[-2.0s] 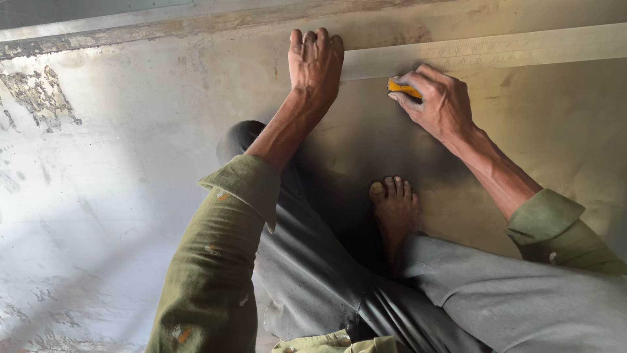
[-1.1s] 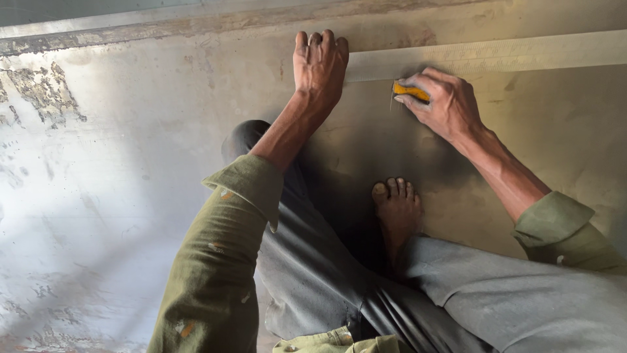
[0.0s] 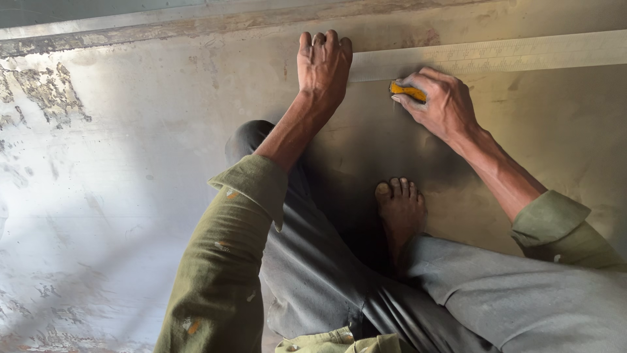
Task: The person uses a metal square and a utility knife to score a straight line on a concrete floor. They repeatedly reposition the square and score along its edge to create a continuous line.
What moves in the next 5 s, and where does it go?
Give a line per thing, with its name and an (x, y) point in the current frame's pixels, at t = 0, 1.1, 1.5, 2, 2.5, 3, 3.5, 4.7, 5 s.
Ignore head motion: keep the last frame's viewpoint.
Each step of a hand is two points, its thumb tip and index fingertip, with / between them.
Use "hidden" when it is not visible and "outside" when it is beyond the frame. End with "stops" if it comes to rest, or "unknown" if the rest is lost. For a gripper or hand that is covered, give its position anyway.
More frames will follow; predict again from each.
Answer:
L-shaped metal square: (506, 55) (502, 54) (523, 57) (521, 55) (508, 53) (509, 55) (511, 52) (505, 56) (501, 56)
yellow utility knife: (412, 92) (410, 89) (412, 140) (455, 94) (411, 91) (413, 93) (405, 106) (412, 97) (409, 92)
right hand: (398, 98)/(403, 87) (398, 97)/(402, 84) (396, 147)/(403, 136) (439, 103)/(443, 89) (395, 97)/(402, 83) (392, 107)/(397, 96) (382, 127)/(389, 118) (402, 102)/(406, 87) (396, 92)/(404, 84)

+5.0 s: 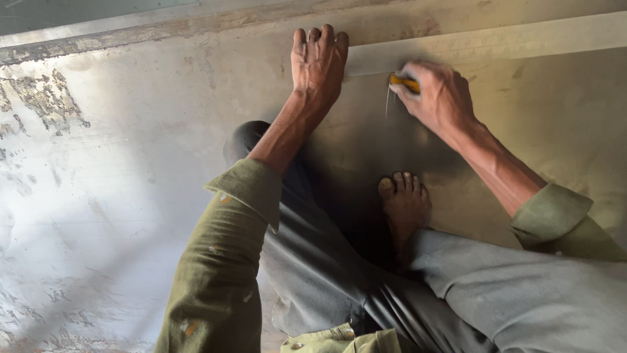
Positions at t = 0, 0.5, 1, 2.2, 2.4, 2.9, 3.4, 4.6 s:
L-shaped metal square: (504, 43) (515, 46) (525, 41) (509, 40) (502, 42) (503, 40) (499, 42) (507, 40)
yellow utility knife: (409, 84) (408, 134) (479, 98) (409, 139) (420, 86) (411, 93) (410, 83) (386, 162)
left hand: (327, 63)/(334, 43) (327, 67)/(335, 50) (327, 61)/(333, 49) (329, 58)/(337, 45) (332, 58)/(337, 50) (329, 56)/(336, 47) (326, 60)/(333, 47) (333, 52)/(339, 37)
right hand: (396, 85)/(404, 76) (393, 139)/(395, 126) (458, 106)/(464, 91) (398, 139)/(400, 126) (404, 100)/(408, 83) (401, 103)/(403, 95) (396, 85)/(402, 76) (377, 157)/(386, 146)

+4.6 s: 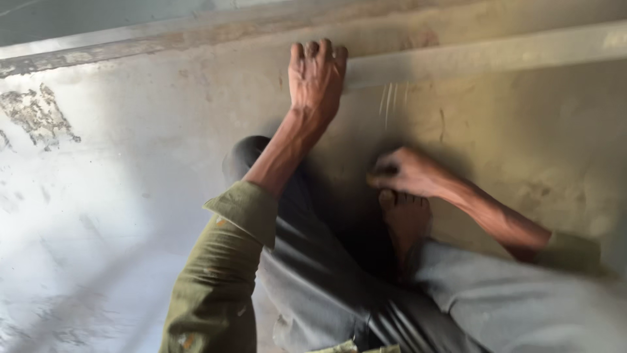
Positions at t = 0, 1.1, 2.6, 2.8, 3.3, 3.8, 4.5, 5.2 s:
L-shaped metal square: (505, 53) (498, 52) (509, 53) (509, 55) (611, 63) (480, 48) (501, 69) (494, 61)
yellow utility knife: (386, 173) (403, 103) (399, 96) (397, 96) (448, 163) (421, 159) (391, 170) (410, 161)
left hand: (331, 64)/(337, 49) (329, 68)/(334, 56) (327, 75)/(333, 57) (330, 76)/(337, 57) (383, 56)/(377, 44) (333, 72)/(329, 48) (325, 92)/(325, 66) (321, 79)/(329, 67)
right hand: (377, 168)/(386, 157) (388, 118)/(391, 105) (386, 106)/(390, 92) (384, 101)/(390, 89) (439, 164)/(450, 149) (391, 152)/(394, 153) (378, 170)/(385, 159) (399, 164)/(403, 153)

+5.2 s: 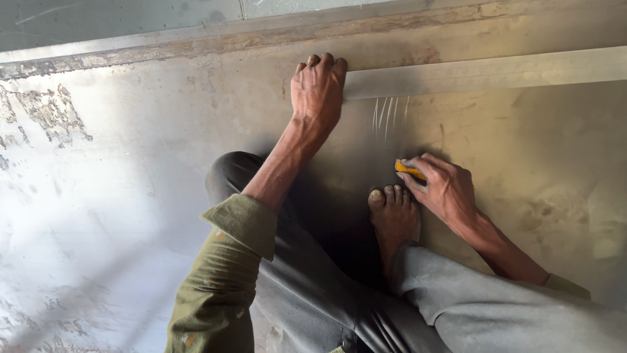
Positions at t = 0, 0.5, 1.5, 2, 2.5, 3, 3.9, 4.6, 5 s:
L-shaped metal square: (505, 73) (502, 72) (498, 70) (502, 71) (507, 73) (298, 83) (236, 94) (227, 97) (234, 97)
yellow utility knife: (414, 172) (417, 161) (373, 104) (384, 108) (368, 178) (440, 42) (370, 48) (364, 54) (368, 54)
left hand: (328, 85)/(336, 74) (328, 89)/(336, 72) (331, 91)/(337, 71) (332, 92)/(338, 72) (331, 84)/(340, 67) (178, 115)/(157, 90) (180, 111)/(171, 91) (112, 125)/(98, 100) (100, 114)/(91, 104)
right hand: (403, 174)/(407, 163) (402, 164)/(406, 151) (367, 119)/(375, 111) (375, 118)/(379, 105) (360, 177)/(371, 160) (411, 71)/(422, 61) (361, 76)/(372, 54) (356, 88)/(371, 36) (359, 90)/(377, 51)

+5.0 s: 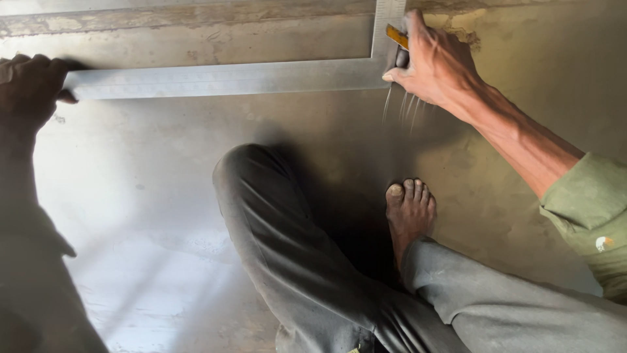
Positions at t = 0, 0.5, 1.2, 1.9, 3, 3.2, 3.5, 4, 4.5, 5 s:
L-shaped metal square: (240, 78) (239, 91) (256, 79) (283, 9) (246, 89) (245, 93) (252, 93) (236, 93) (235, 91) (232, 97)
yellow utility knife: (400, 38) (393, 56) (403, 58) outside (172, 25) (128, 38) (157, 59) (163, 128) (158, 125) (149, 147)
left hand: (72, 92)/(59, 79) (70, 110)/(73, 103) (62, 91)/(67, 70) (71, 42)/(89, 18) (92, 104)/(82, 76) (91, 103)/(82, 77) (94, 104)/(83, 77) (95, 104)/(83, 81) (90, 97)/(85, 82) (88, 95)/(86, 81)
right hand: (386, 77)/(411, 35) (383, 81)/(408, 37) (397, 77)/(420, 55) (374, 26)/outside unknown

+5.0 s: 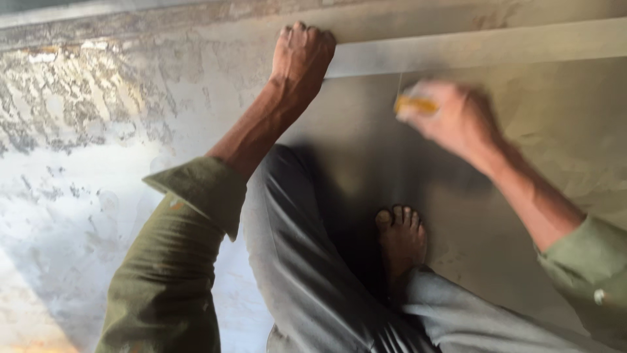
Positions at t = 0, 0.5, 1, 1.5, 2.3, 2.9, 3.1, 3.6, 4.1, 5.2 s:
L-shaped metal square: (512, 44) (515, 37) (520, 40) (516, 41) (523, 42) (529, 48) (527, 42) (516, 40) (504, 42) (513, 41)
yellow utility knife: (418, 105) (424, 77) (406, 121) (413, 83) (418, 82) (402, 171) (422, 129) (405, 110) (333, 139) (386, 121)
left hand: (311, 61)/(316, 44) (310, 61)/(313, 42) (310, 61)/(317, 48) (311, 61)/(315, 45) (312, 53)/(317, 40) (312, 54)/(317, 43) (315, 59)/(320, 42) (308, 62)/(315, 45) (313, 48)/(318, 39) (314, 53)/(319, 40)
right hand: (398, 114)/(404, 100) (411, 85)/(417, 70) (389, 134)/(393, 121) (401, 92)/(405, 79) (405, 89)/(411, 73) (391, 172)/(392, 160) (407, 137)/(411, 123) (392, 112)/(401, 99) (333, 146)/(321, 133) (372, 131)/(374, 108)

